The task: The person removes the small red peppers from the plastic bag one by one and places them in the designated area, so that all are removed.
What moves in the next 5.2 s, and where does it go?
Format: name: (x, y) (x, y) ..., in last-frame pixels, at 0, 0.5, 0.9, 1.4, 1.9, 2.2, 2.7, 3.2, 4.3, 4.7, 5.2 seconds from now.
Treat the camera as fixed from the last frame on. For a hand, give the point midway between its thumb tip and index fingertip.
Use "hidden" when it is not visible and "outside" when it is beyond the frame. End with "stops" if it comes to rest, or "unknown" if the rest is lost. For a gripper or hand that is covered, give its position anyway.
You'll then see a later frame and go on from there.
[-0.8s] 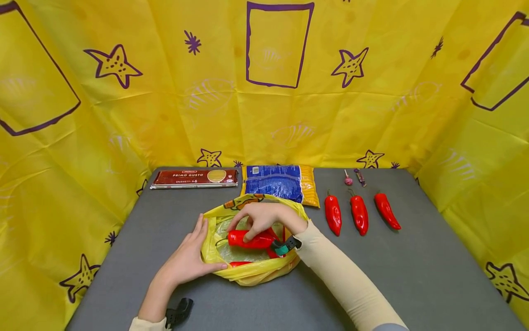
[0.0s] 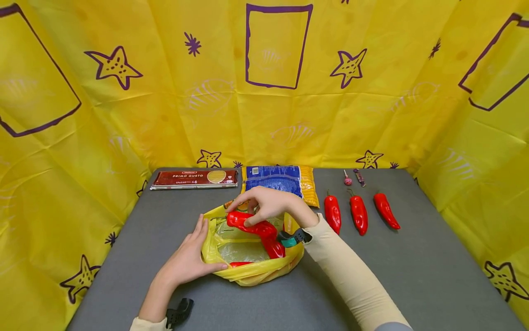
small red pepper: (250, 223) (259, 218) (278, 217) (301, 213) (337, 211) (367, 211) (408, 211) stops
right hand: (233, 221) (245, 212) (265, 209) (293, 203) (333, 198) (365, 197) (406, 199) (411, 199) (411, 195) (402, 188) (359, 187)

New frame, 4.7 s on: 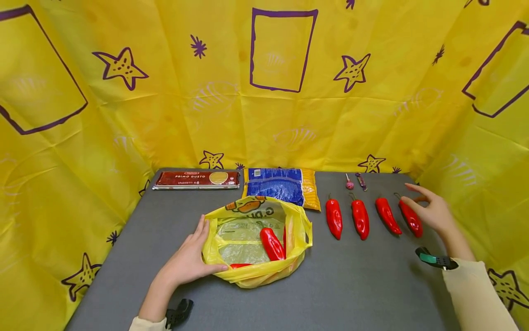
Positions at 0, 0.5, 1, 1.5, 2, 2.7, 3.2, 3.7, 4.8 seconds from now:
small red pepper: (241, 266) (241, 266) (241, 266) (241, 266) (241, 266) (241, 266) (241, 266) (248, 267) (252, 261)
right hand: (404, 193) (361, 190) (317, 187) (274, 188) (238, 190) (218, 230) (223, 256) (230, 270) (234, 263)

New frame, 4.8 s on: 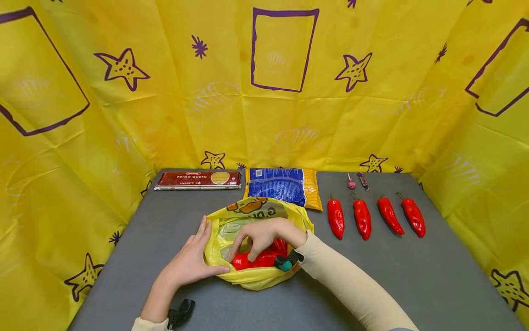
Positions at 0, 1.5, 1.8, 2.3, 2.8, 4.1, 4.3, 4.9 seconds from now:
small red pepper: (254, 261) (283, 225) (313, 231) (355, 253) (358, 263) (358, 257) stops
right hand: (236, 263) (277, 211) (309, 216) (352, 236) (354, 247) (357, 241) (355, 242) (361, 234)

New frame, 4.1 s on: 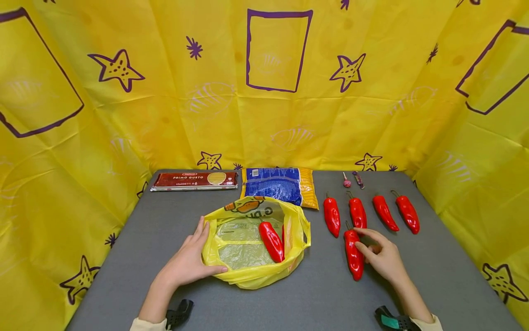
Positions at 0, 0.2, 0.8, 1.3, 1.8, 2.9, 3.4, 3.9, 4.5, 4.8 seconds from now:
right hand: (353, 238) (351, 240) (357, 231) (326, 217) (290, 206) (249, 198) (250, 211) (258, 226) (258, 237) (254, 232)

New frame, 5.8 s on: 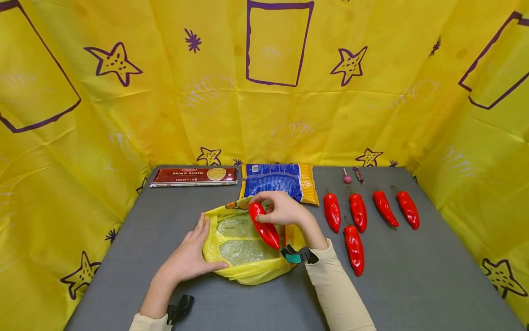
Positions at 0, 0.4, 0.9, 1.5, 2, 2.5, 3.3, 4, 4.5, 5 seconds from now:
small red pepper: (264, 226) (263, 220) (267, 220) (285, 221) (307, 221) (338, 225) (383, 245) (384, 251) stops
right hand: (249, 214) (250, 205) (256, 204) (276, 204) (300, 203) (335, 206) (379, 228) (379, 234) stops

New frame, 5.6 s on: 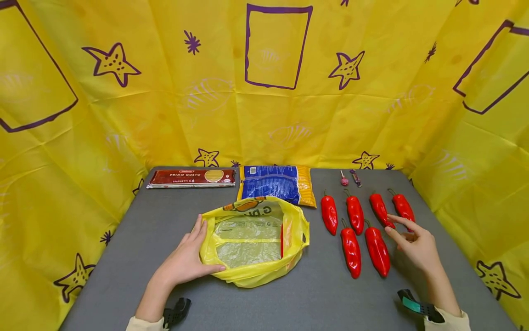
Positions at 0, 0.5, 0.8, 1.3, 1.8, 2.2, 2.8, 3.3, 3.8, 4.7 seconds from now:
small red pepper: (282, 243) (282, 243) (282, 243) (282, 243) (282, 243) (282, 243) (282, 243) (287, 229) (277, 232) (261, 236)
right hand: (386, 225) (341, 203) (306, 194) (265, 187) (245, 212) (265, 216) (271, 218) (278, 222) (274, 226) (256, 229)

